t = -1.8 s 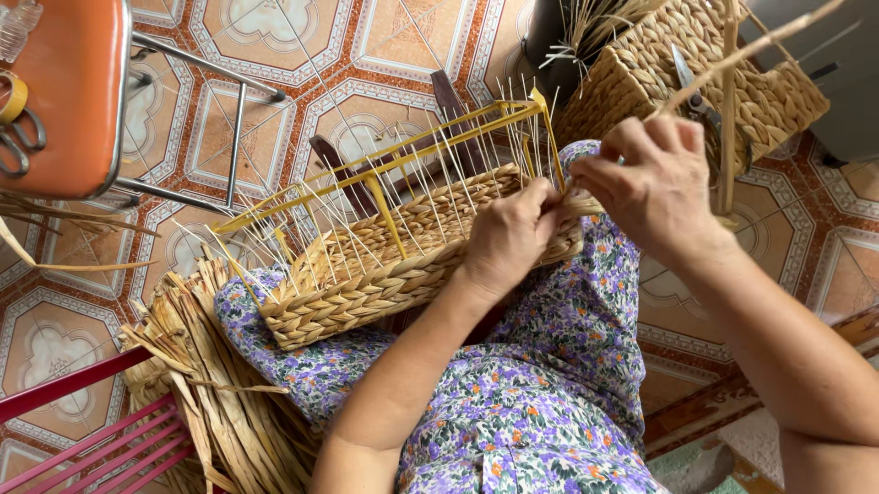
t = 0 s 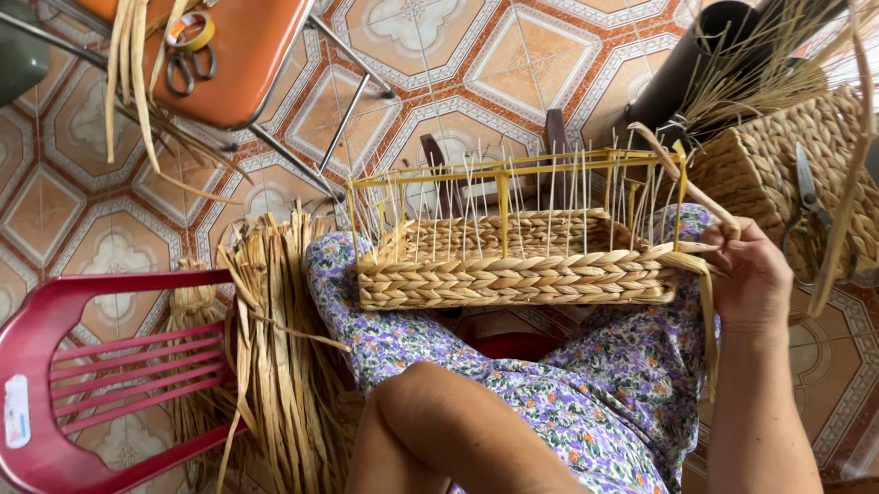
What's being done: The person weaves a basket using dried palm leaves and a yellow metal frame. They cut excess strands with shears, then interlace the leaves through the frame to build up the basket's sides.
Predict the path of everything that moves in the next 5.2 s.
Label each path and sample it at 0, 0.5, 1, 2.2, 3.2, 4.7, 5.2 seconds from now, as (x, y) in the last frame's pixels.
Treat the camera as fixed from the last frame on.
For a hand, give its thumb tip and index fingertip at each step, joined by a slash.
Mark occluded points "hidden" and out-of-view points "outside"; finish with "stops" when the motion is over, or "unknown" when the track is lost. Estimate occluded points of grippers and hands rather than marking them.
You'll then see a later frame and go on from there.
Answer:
woven basket with yellow metal frame: (508, 240) (502, 252) (509, 245) (498, 234) (520, 176) (514, 269) (500, 263)
pinkish-tan dried palm strand: (683, 181) (709, 208) (811, 279) (797, 265) (797, 151) (478, 431) (468, 435)
pale yellow dried palm strand: (706, 309) (700, 308) (699, 295) (670, 262) (760, 105) (567, 451) (482, 334)
right hand: (730, 242)/(724, 236) (746, 239)/(733, 239) (769, 258)/(767, 253) (682, 269)/(669, 255) (747, 232)/(729, 204) (442, 308)/(437, 289) (477, 341)/(479, 307)

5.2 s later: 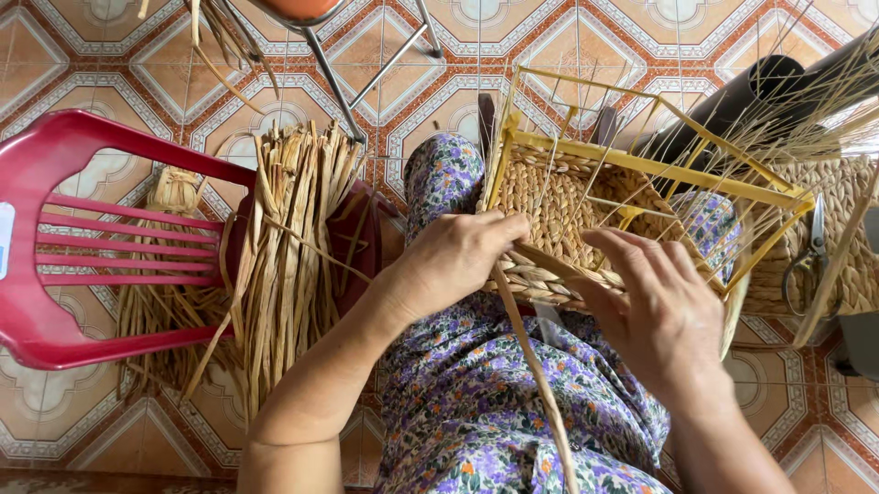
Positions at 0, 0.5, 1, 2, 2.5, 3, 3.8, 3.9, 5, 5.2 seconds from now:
pinkish-tan dried palm strand: (538, 377) (549, 373) (493, 280) (660, 274) (601, 300) (612, 307) (594, 322) (599, 323) (637, 289) (645, 286)
pale yellow dried palm strand: (584, 279) (650, 319) (541, 281) (551, 313) (707, 242) (684, 286) (710, 334) (680, 317) (640, 336) (630, 330)
left hand: (511, 233)/(526, 229) (504, 223)/(510, 227) (514, 247)/(514, 243) (527, 240)/(523, 219) (546, 246)/(536, 245) (551, 248)/(548, 246) (542, 245)/(545, 218) (549, 255)/(558, 219) (590, 252)/(597, 250) (574, 236)/(575, 222)
right hand: (575, 285)/(588, 251) (556, 326)/(546, 314) (542, 263)/(540, 235) (567, 346)/(574, 319) (595, 295)/(590, 269) (598, 289)/(588, 280) (633, 370)/(608, 341) (637, 380)/(612, 356) (646, 299)/(663, 294) (663, 308)/(674, 298)

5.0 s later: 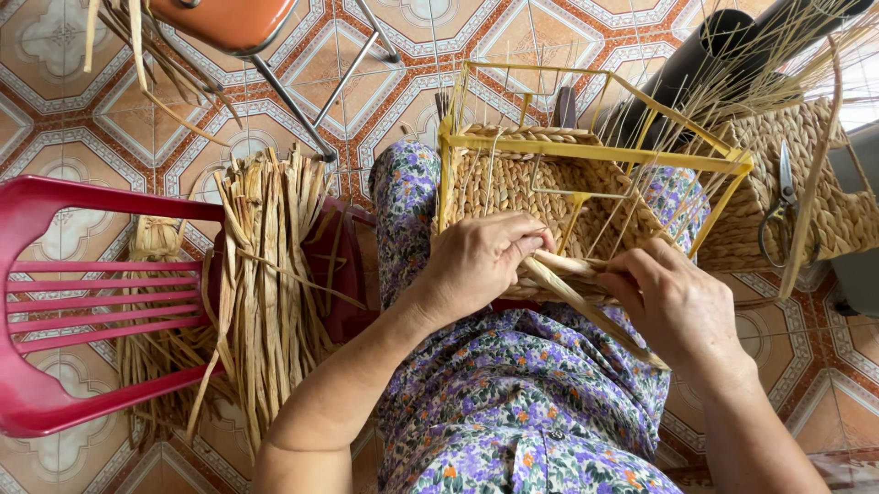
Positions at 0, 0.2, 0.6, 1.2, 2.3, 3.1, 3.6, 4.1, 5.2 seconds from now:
pinkish-tan dried palm strand: (584, 270) (583, 267) (608, 271) (576, 303) (605, 314) (605, 314) (605, 314) (605, 314) (617, 317)
pale yellow dried palm strand: (597, 316) (588, 310) (628, 256) (706, 265) (628, 228) (673, 292) (712, 290) (714, 295) (720, 301)
left hand: (539, 241)/(545, 237) (515, 228)/(515, 214) (558, 265)/(553, 247) (550, 255)/(542, 237) (510, 217)/(508, 213) (475, 307)/(448, 225) (469, 306)/(459, 240) (553, 245)/(544, 224) (559, 276)/(580, 257)
right hand: (602, 278)/(619, 270) (614, 285)/(624, 273) (647, 300)/(658, 285) (581, 241)/(575, 222) (690, 258)/(670, 251) (760, 289)/(736, 290) (818, 296)/(820, 294) (717, 300)/(702, 282) (637, 348)/(643, 323)

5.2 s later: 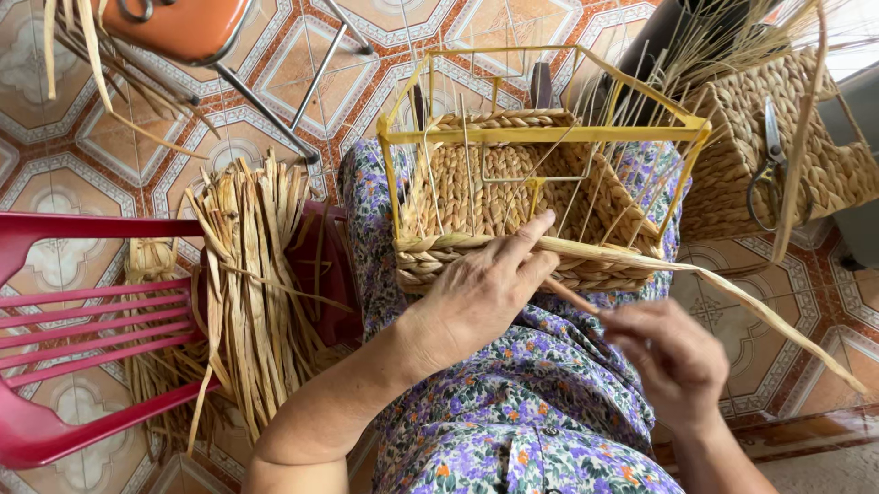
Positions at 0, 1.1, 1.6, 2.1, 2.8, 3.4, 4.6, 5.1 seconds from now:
pinkish-tan dried palm strand: (584, 305) (597, 253) (593, 232) stops
pale yellow dried palm strand: (700, 274) (620, 326) (620, 289) (620, 289) (620, 289) (554, 272) (686, 316) (686, 316)
long dried palm strand: hidden hidden hidden (194, 305) (113, 242) (73, 223) (755, 362) (690, 312)
left hand: (529, 266)/(547, 245) (554, 233)/(563, 221) (244, 262)/(241, 256) (226, 303)/(219, 303) (152, 282)/(145, 273) (106, 266)/(127, 246) (530, 382)/(540, 358) (523, 288)/(526, 270)
right hand: (615, 332)/(617, 306) (625, 261)/(641, 254) unknown

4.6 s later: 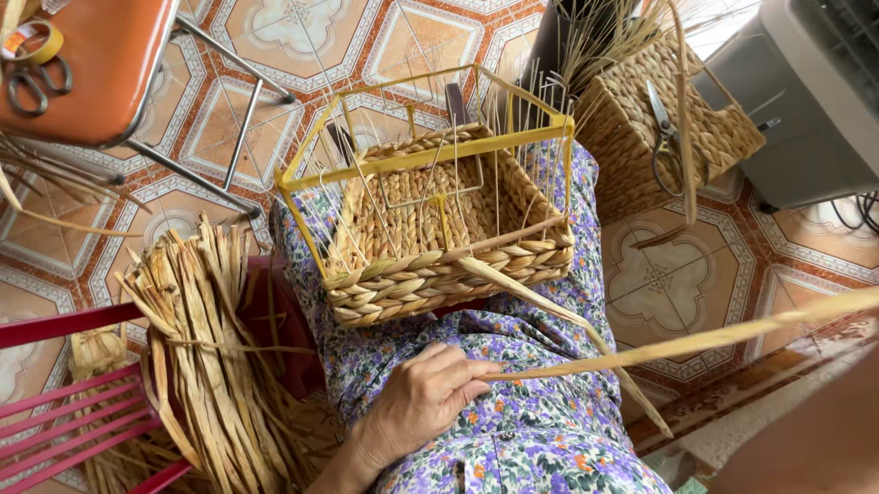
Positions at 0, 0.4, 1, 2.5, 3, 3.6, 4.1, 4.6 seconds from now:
woven basket with yellow metal frame: (439, 206) (439, 206) (463, 207) stops
pale yellow dried palm strand: (577, 322) (577, 322) (577, 322) (577, 322) (577, 322) (543, 278) (576, 227) (582, 288)
long dried palm strand: (687, 343) (620, 304) (535, 254) (676, 319) (585, 236) (660, 247) (605, 252) (641, 296)
left hand: (488, 393)/(495, 368) (464, 304)/(464, 287) (485, 270)/(479, 263) (505, 254)/(498, 241) (518, 248)/(513, 244) (517, 256)/(501, 219) (547, 241)/(529, 249) (518, 257)/(537, 252)

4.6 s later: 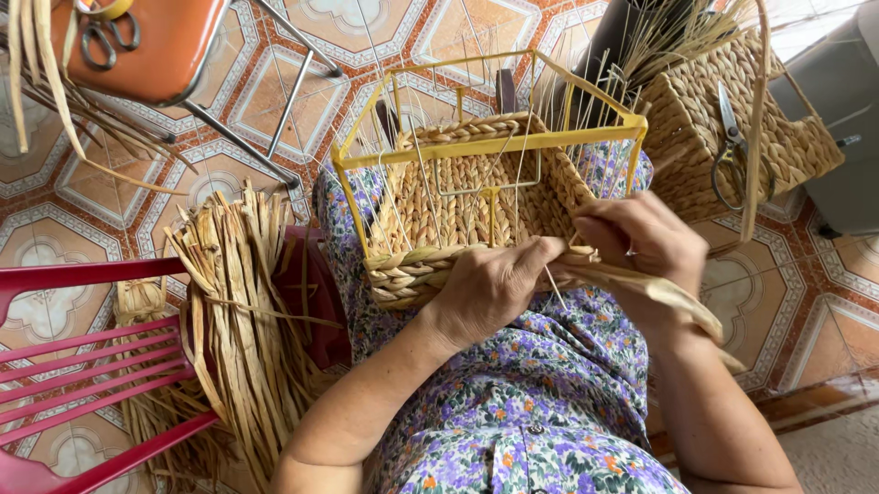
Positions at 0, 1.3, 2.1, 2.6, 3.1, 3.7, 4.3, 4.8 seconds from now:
pale yellow dried palm strand: (604, 281) (615, 289) (615, 289) (615, 289) (615, 289) (666, 274) (640, 247) (775, 299)
long dried palm strand: (666, 291) (612, 329) (715, 137) (765, 208) (730, 271) (603, 245) (626, 249) (760, 211)
left hand: (538, 248)/(558, 244) (544, 230)/(537, 209) (558, 237)/(553, 232) (609, 241)/(607, 220) (552, 218)/(545, 202) (584, 222)/(576, 214) (617, 253)/(614, 236) (607, 253)/(594, 240)
right hand: (586, 223)/(594, 209) (606, 312)/(613, 281) (621, 217)/(621, 205) (651, 246)/(668, 212) (644, 257)/(674, 230) (617, 282)/(617, 256) (643, 245)/(646, 232) (630, 206)/(643, 185)

